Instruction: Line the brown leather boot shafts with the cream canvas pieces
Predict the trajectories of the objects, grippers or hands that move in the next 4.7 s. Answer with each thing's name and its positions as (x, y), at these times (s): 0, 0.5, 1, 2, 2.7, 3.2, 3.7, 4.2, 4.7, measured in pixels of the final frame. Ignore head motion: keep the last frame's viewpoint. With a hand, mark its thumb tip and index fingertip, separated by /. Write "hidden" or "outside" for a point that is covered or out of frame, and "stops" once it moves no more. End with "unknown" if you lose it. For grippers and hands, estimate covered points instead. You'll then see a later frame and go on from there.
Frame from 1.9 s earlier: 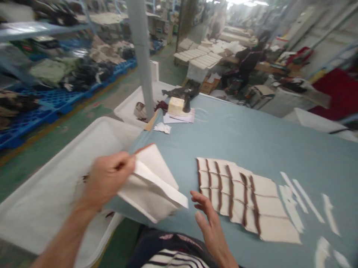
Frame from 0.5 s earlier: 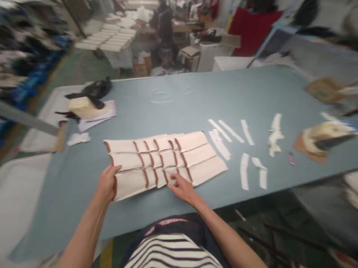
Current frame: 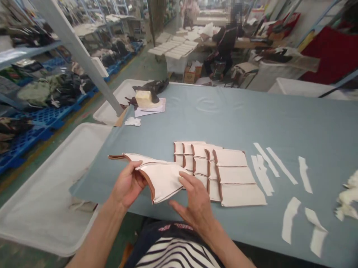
cream and brown boot shaft: (158, 177) (198, 212) (188, 217) (176, 199) (179, 201) (182, 217) (183, 221) (182, 220) (184, 222)
left hand: (143, 162)/(144, 161) (172, 207)/(172, 200) (185, 220)/(182, 234) (186, 220)/(188, 230) (185, 208)/(187, 219) (186, 210)/(180, 225) (184, 211)/(176, 221) (179, 202)/(175, 215) (181, 204)/(180, 219)
right hand: (176, 195)/(178, 178) (227, 233)/(215, 224) (207, 239)/(206, 237) (187, 224)/(194, 224) (185, 217)/(191, 216) (185, 210)/(184, 208) (183, 211)/(193, 211) (186, 205)/(188, 203) (187, 206)/(188, 208)

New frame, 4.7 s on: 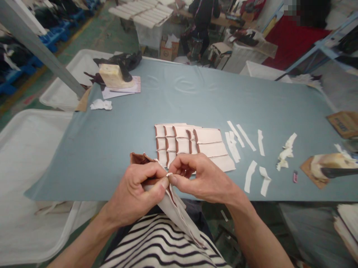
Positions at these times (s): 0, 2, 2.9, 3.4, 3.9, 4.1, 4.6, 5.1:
cream and brown boot shaft: (170, 197) hidden hidden (170, 180) (168, 173) (172, 173) (176, 171) (167, 171)
white fabric strip: (265, 181) (278, 175) (333, 147) (211, 155) (198, 169) (207, 167) (220, 155) (189, 152)
right hand: (171, 179)/(172, 181) (266, 165)/(269, 166) (281, 154)/(260, 160) (183, 166)/(186, 176) (194, 180)/(186, 181) (200, 180)/(192, 180) (191, 162)/(196, 175) (177, 162)/(183, 171)

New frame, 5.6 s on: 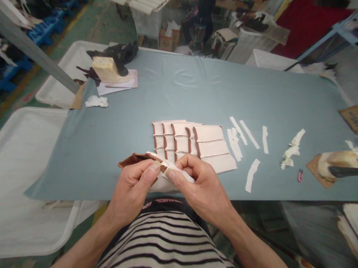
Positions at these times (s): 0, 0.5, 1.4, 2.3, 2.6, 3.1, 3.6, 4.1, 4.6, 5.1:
cream and brown boot shaft: (159, 176) (159, 178) (159, 178) (160, 177) (173, 192) (168, 180) (168, 182) (165, 182) (165, 191) (173, 202)
white fabric strip: (179, 173) (176, 173) (175, 176) (176, 199) (177, 215) (181, 220) (175, 215) (168, 213) (167, 224) (172, 245)
left hand: (158, 164)/(152, 188) (159, 163)/(151, 188) (160, 172)/(162, 177) (157, 174)/(161, 184) (157, 177)/(162, 187) (164, 182)/(172, 196) (158, 178)/(168, 180) (154, 176)/(160, 178) (162, 183)/(153, 196) (176, 204)/(150, 215)
right hand: (168, 171)/(176, 179) (169, 168)/(175, 177) (167, 168)/(172, 176) (160, 168)/(173, 181) (168, 160)/(175, 188) (165, 184)/(180, 179) (172, 182)/(180, 183) (171, 184)/(172, 184) (171, 195)/(176, 196) (176, 205)/(176, 214)

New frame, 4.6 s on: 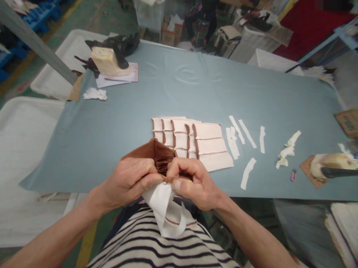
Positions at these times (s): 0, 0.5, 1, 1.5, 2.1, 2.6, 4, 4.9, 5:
cream and brown boot shaft: (163, 182) (172, 193) (179, 205) (187, 196) (194, 178) (199, 175) (186, 198) (179, 197) (179, 197)
white fabric strip: (165, 214) (169, 233) (168, 242) (151, 212) (161, 223) hidden hidden hidden hidden
left hand: (160, 175)/(151, 187) (175, 195)/(148, 204) (156, 186)/(132, 206) (150, 148)/(138, 160) (160, 127)/(155, 145) (184, 147)/(192, 141) (179, 170)/(179, 186) (168, 176)/(173, 189) (168, 175)/(172, 188)
right hand: (170, 186)/(174, 188) (175, 195)/(174, 204) (185, 202)/(196, 190) (197, 176)/(218, 175) (231, 153)/(252, 161) (199, 156)/(222, 154) (189, 177)/(198, 179) (187, 184)/(185, 179) (186, 178)/(186, 177)

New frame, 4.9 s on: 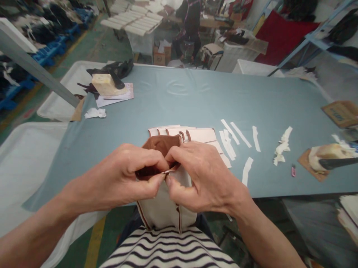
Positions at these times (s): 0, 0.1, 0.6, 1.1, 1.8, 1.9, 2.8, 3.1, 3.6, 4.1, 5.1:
cream and brown boot shaft: (167, 190) (166, 190) (160, 191) (160, 192) (164, 197) (165, 199) (180, 208) (173, 213) (168, 225) (175, 232) (195, 264)
left hand: (156, 174)/(161, 184) (156, 172)/(161, 183) (149, 164)/(155, 168) (151, 165)/(159, 168) (155, 172)/(151, 180) (155, 175)/(153, 183) (170, 190)/(154, 205) (167, 177)/(143, 198) (144, 202)/(124, 230) (127, 191)/(121, 199) (181, 216)/(182, 226)
right hand: (172, 178)/(172, 176) (172, 174)/(173, 173) (162, 168)/(166, 170) (161, 168)/(163, 169) (170, 174)/(172, 178) (170, 177)/(171, 181) (185, 183)/(192, 196) (181, 189)/(184, 195) (179, 188)/(186, 194) (193, 207)/(208, 217) (188, 227)/(204, 219)

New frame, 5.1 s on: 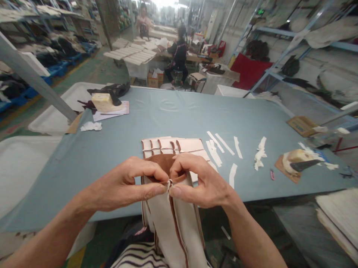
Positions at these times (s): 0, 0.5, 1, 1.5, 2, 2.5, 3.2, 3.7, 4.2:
cream and brown boot shaft: (172, 212) (173, 208) (172, 211) (171, 217) (170, 219) (167, 220) (166, 213) (163, 211) (162, 214)
left hand: (164, 184)/(165, 191) (155, 172)/(158, 182) (161, 176)/(158, 185) (162, 185)/(156, 190) (159, 188)/(155, 197) (165, 189)/(153, 191) (157, 188)/(155, 193) (155, 185)/(153, 191) (163, 190)/(155, 197)
right hand: (169, 189)/(180, 185) (172, 177)/(173, 181) (170, 179)/(174, 181) (167, 187)/(175, 188) (168, 191)/(172, 195) (168, 193)/(170, 194) (167, 186)/(170, 188) (165, 185)/(166, 187) (171, 185)/(170, 193)

